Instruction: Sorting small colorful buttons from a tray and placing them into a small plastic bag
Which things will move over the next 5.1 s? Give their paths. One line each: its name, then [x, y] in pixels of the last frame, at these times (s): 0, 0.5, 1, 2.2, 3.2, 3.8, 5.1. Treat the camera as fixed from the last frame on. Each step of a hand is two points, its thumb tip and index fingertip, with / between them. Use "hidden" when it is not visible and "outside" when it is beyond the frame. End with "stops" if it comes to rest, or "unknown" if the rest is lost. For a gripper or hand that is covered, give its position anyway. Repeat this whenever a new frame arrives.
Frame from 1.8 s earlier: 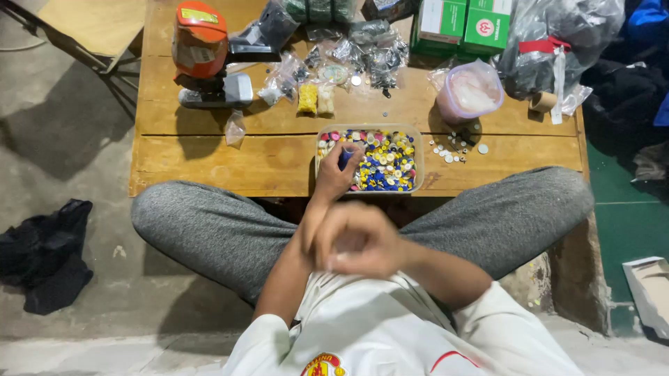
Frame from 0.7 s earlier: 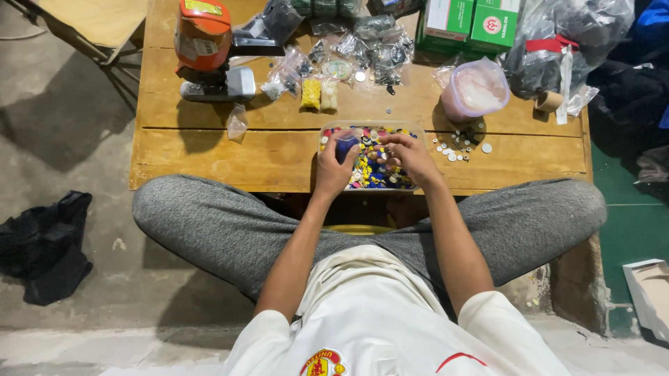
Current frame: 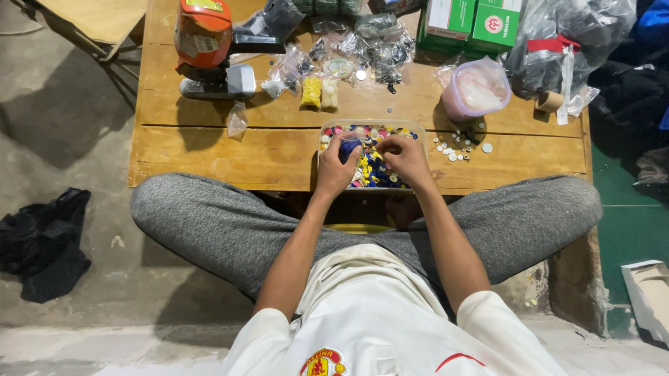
small plastic bag of blue buttons: [349, 147] [350, 148] [359, 157] [359, 156] [346, 150] [348, 151] [358, 156]
left hand: [361, 147]/[355, 134] [362, 149]/[356, 134] [375, 162]/[363, 144] [374, 158]/[366, 153] [363, 146]/[355, 143] [364, 147]/[356, 144] [372, 162]/[366, 148]
right hand: [383, 157]/[376, 147] [381, 151]/[381, 138] [380, 141]/[383, 129] [389, 133]/[385, 127] [382, 144]/[374, 137] [381, 146]/[376, 133] [379, 139]/[375, 132]

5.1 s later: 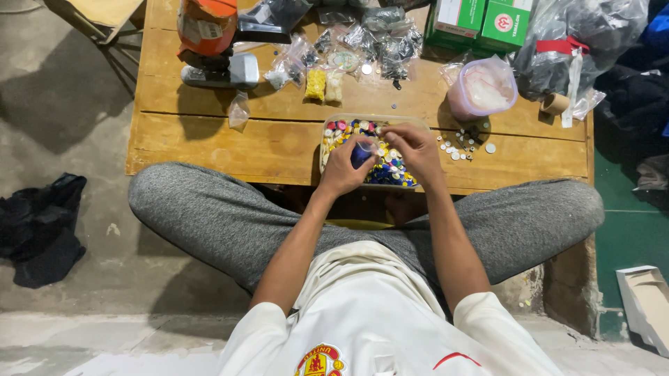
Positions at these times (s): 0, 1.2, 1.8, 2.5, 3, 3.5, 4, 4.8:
small plastic bag of blue buttons: [363, 153] [357, 139] [357, 143] [357, 144] [357, 149] [363, 154] [359, 142] [359, 143]
left hand: [377, 159]/[371, 144] [370, 147]/[364, 134] [366, 146]/[362, 130] [365, 145]/[362, 131] [377, 149]/[364, 140] [375, 160]/[373, 145] [372, 149]/[361, 129] [372, 147]/[364, 136]
right hand: [385, 135]/[381, 128] [389, 144]/[386, 129] [394, 146]/[387, 126] [393, 151]/[385, 132] [393, 152]/[386, 143] [374, 148]/[372, 139] [366, 157]/[364, 145] [392, 138]/[390, 124]

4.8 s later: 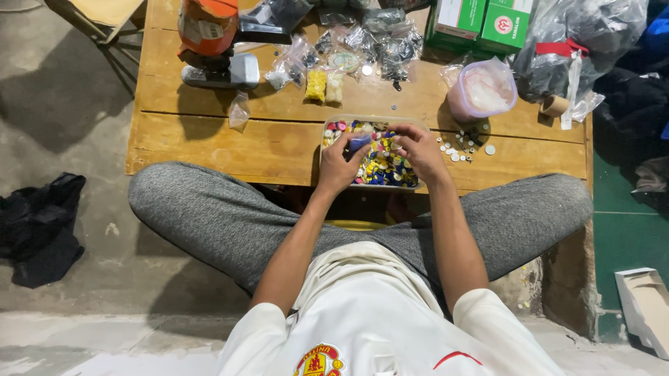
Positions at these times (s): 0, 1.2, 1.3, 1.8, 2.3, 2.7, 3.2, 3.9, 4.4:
left hand: [372, 147]/[364, 136] [375, 149]/[368, 140] [377, 150]/[372, 141] [377, 152]/[376, 143] [364, 143]/[356, 126] [364, 148]/[358, 129] [373, 154]/[363, 140] stops
right hand: [392, 138]/[390, 124] [381, 138]/[386, 126] [379, 140]/[382, 130] [391, 132]/[385, 126] [373, 154]/[368, 146] [386, 141]/[380, 132] [380, 154]/[375, 144] [385, 140]/[389, 131] [378, 149]/[381, 133]

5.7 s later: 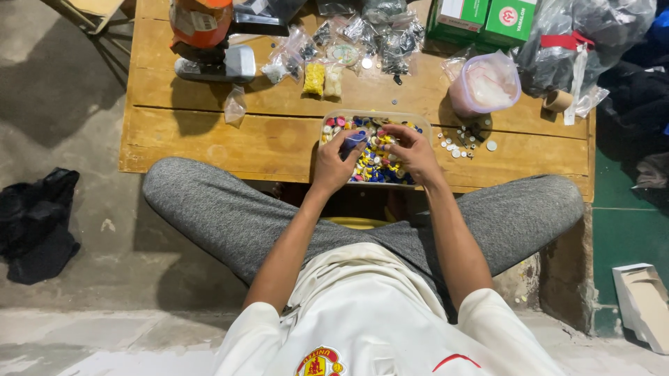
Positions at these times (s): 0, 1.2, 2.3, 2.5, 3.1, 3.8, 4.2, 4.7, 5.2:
small plastic bag of blue buttons: [354, 141] [363, 152] [359, 148] [361, 147] [360, 148] [360, 146] [354, 142] stops
left hand: [364, 146]/[359, 134] [377, 156]/[370, 140] [372, 147]/[365, 141] [371, 147]/[364, 141] [371, 145]/[365, 141] [370, 145]/[365, 140] [365, 139]/[363, 136] stops
right hand: [379, 152]/[379, 127] [382, 139]/[384, 128] [368, 156]/[370, 147] [373, 153]/[376, 145] [380, 145]/[378, 136] [387, 132]/[387, 127] [379, 148]/[378, 137] [368, 152]/[367, 143] [371, 150]/[386, 152]

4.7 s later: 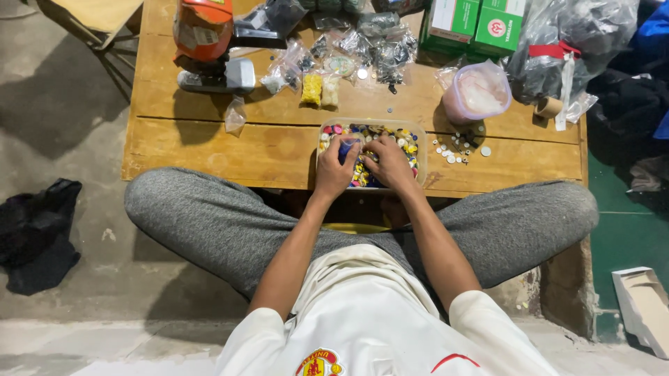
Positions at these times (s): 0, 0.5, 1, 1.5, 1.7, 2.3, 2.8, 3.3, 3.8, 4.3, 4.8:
small plastic bag of blue buttons: [348, 148] [348, 147] [360, 156] [358, 158] [353, 153] [344, 149] [347, 149] [348, 150] [348, 150] [352, 154] [358, 161]
left hand: [358, 143]/[354, 139] [359, 145]/[355, 142] [372, 158]/[367, 151] [371, 160]/[369, 152] [363, 150]/[359, 145] [355, 144]/[356, 140] [359, 146]/[355, 140] [361, 148]/[355, 142] [361, 149]/[355, 142] [368, 156]/[357, 147] [374, 167]/[367, 154]
right hand: [364, 159]/[363, 150] [367, 156]/[382, 158] [380, 132]/[384, 143] [382, 133]/[378, 144] [366, 155]/[366, 143] [376, 150]/[371, 140] [383, 139]/[381, 133] [377, 148]/[376, 134] [374, 147]/[378, 138] [376, 145]/[374, 137] [367, 153]/[366, 147]

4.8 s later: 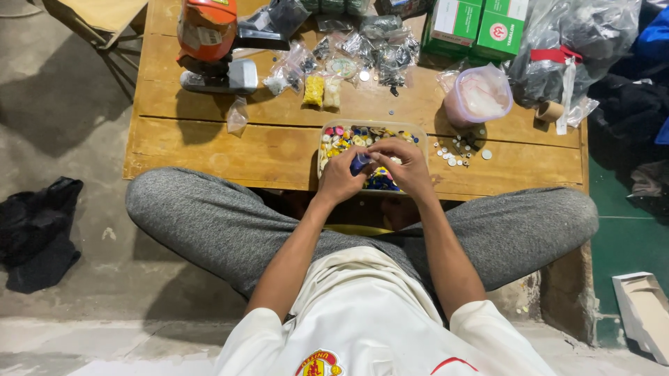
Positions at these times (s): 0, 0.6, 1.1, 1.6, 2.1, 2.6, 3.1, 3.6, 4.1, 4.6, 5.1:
small plastic bag of blue buttons: [361, 162] [355, 156] [355, 150] [359, 154] [356, 149] [356, 149] [356, 154] [361, 157] [355, 154] [356, 156] [359, 158]
left hand: [376, 168]/[370, 155] [370, 154]/[360, 152] [366, 159]/[357, 136] [374, 162]/[363, 143] [367, 155]/[362, 144] [369, 152]/[363, 140] [372, 158]/[362, 143] [374, 164]/[374, 152] [371, 154]/[363, 146] [374, 157]/[363, 145] [375, 157]/[369, 150]
right hand: [370, 155]/[369, 148] [369, 170]/[364, 160] [381, 145]/[375, 139] [381, 144]/[378, 136] [390, 147]/[386, 130] [389, 148]/[380, 135] [383, 147]/[376, 131] [384, 140]/[378, 138] [380, 148]/[377, 140] [381, 150]/[377, 143] [389, 143]/[387, 137]

